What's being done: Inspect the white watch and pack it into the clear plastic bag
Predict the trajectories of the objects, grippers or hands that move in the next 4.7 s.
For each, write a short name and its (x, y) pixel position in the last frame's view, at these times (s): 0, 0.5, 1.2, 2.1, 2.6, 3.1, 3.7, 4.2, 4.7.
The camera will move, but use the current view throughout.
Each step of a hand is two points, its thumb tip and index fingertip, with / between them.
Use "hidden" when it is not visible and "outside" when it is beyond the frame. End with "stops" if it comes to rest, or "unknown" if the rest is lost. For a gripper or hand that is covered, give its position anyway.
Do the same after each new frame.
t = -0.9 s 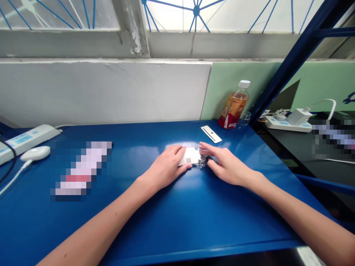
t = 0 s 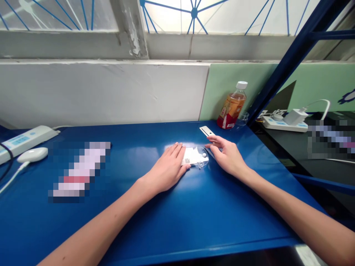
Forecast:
clear plastic bag with white label: (193, 156) (190, 157) (190, 157) (190, 157) (190, 158) (190, 158) (193, 157) (195, 160) (202, 158)
left hand: (190, 166)/(187, 149) (191, 166)/(187, 150) (191, 166)/(188, 151) (191, 166)/(188, 150) (191, 166)/(187, 151) (191, 166)/(187, 150) (191, 165)/(192, 152) (192, 167)/(194, 148) (177, 141)/(185, 140)
right hand: (212, 147)/(206, 139) (198, 162)/(190, 152) (196, 167)/(188, 151) (197, 163)/(190, 158) (197, 166)/(191, 156) (197, 164)/(191, 156) (204, 153)/(196, 149) (205, 155)/(197, 154) (212, 142)/(208, 141)

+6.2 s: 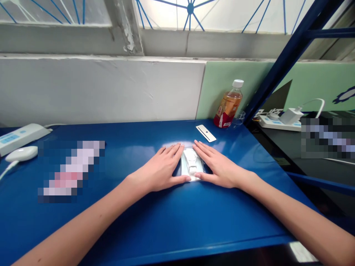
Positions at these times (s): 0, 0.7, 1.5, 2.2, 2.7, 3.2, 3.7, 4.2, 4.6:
white wristwatch: (191, 158) (188, 157) (188, 158) (187, 157) (187, 158) (188, 158) (188, 158) (187, 158) (187, 152)
clear plastic bag with white label: (191, 163) (189, 162) (189, 163) (188, 162) (188, 162) (188, 161) (188, 161) (187, 161) (185, 155)
left hand: (191, 179)/(186, 148) (185, 177)/(183, 148) (186, 182)/(183, 149) (186, 179)/(182, 146) (184, 181)/(181, 147) (184, 180)/(178, 145) (184, 180)/(178, 146) (182, 174)/(176, 145) (174, 159)/(175, 148)
right hand: (195, 178)/(192, 147) (199, 178)/(194, 147) (199, 181)/(194, 146) (198, 178)/(191, 145) (198, 178)/(192, 144) (198, 179)/(194, 144) (198, 178)/(194, 143) (199, 163)/(194, 144) (203, 153)/(197, 148)

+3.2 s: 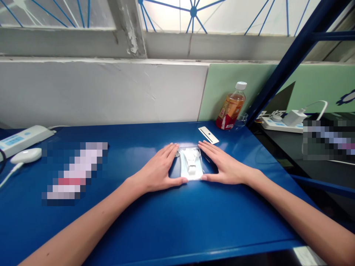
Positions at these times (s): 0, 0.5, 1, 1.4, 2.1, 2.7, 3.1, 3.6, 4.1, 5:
left hand: (187, 182)/(181, 147) (188, 182)/(181, 148) (185, 176)/(180, 147) (178, 160)/(178, 150) (184, 174)/(176, 148) (183, 174)/(177, 149) (185, 179)/(180, 152) (183, 169)/(181, 154) (184, 170)/(185, 145) (184, 175)/(177, 150)
right hand: (202, 181)/(197, 146) (202, 180)/(197, 145) (203, 165)/(197, 146) (206, 155)/(201, 150) (203, 170)/(199, 145) (203, 172)/(199, 147) (204, 174)/(198, 150) (208, 163)/(196, 158) (205, 155)/(201, 149) (204, 174)/(198, 149)

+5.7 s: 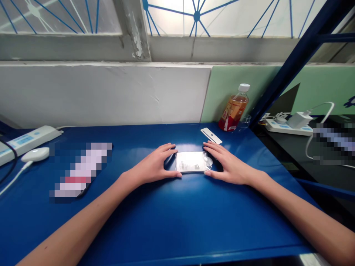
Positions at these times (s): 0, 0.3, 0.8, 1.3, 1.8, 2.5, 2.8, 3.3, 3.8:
left hand: (182, 177)/(179, 151) (182, 177)/(178, 152) (188, 173)/(186, 149) (186, 170)/(190, 153) (188, 166)/(190, 155) (189, 167)/(190, 154) (186, 166)/(186, 146) (190, 169)/(188, 155) (189, 171)/(188, 156)
right hand: (206, 174)/(203, 149) (206, 174)/(203, 149) (204, 174)/(203, 149) (197, 168)/(197, 148) (193, 163)/(194, 153) (204, 156)/(194, 156) (207, 156)/(198, 152) (206, 159)/(199, 157) (202, 164)/(197, 160)

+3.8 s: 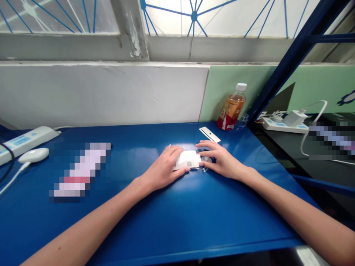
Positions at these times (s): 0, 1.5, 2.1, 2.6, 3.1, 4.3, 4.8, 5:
white wristwatch: hidden (219, 148) (224, 147) (221, 141) (191, 149) (194, 148) (195, 148) (195, 150)
clear plastic bag with white label: (189, 160) (189, 158) (192, 161) (180, 155) stops
left hand: (188, 169)/(187, 154) (189, 167)/(187, 151) (191, 174)/(186, 148) (220, 173)/(221, 164) (201, 153)/(210, 161) (196, 153)/(209, 159) (198, 156)/(211, 163) (198, 156)/(211, 164)
right hand: (200, 163)/(196, 158) (213, 151)/(212, 147) (222, 134)/(219, 143) (216, 120)/(203, 125) (187, 128)/(174, 131) (191, 129)/(179, 128) (195, 123)/(178, 130) (193, 125)/(176, 134)

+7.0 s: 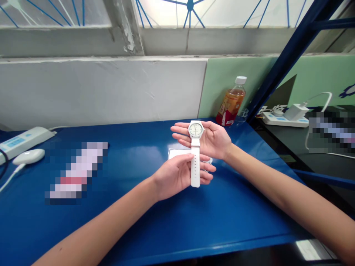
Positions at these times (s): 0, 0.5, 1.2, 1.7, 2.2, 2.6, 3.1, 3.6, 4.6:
white wristwatch: (195, 146) (192, 142) (197, 147) (195, 149) (194, 147) (194, 148) (194, 143) (200, 131) (193, 149)
left hand: (195, 155)/(210, 160) (192, 148)/(205, 150) (202, 158)/(216, 163) (201, 159)/(216, 163) (198, 157)/(213, 163) (199, 158)/(213, 163) (192, 150)/(208, 160) (176, 141)/(196, 148) (205, 157)/(209, 164)
right hand: (198, 124)/(177, 125) (196, 119)/(195, 117) (192, 123)/(176, 125) (196, 118)/(174, 134) (201, 113)/(175, 130) (200, 113)/(175, 132) (199, 117)/(183, 122) (209, 100)/(204, 112) (193, 117)/(175, 130)

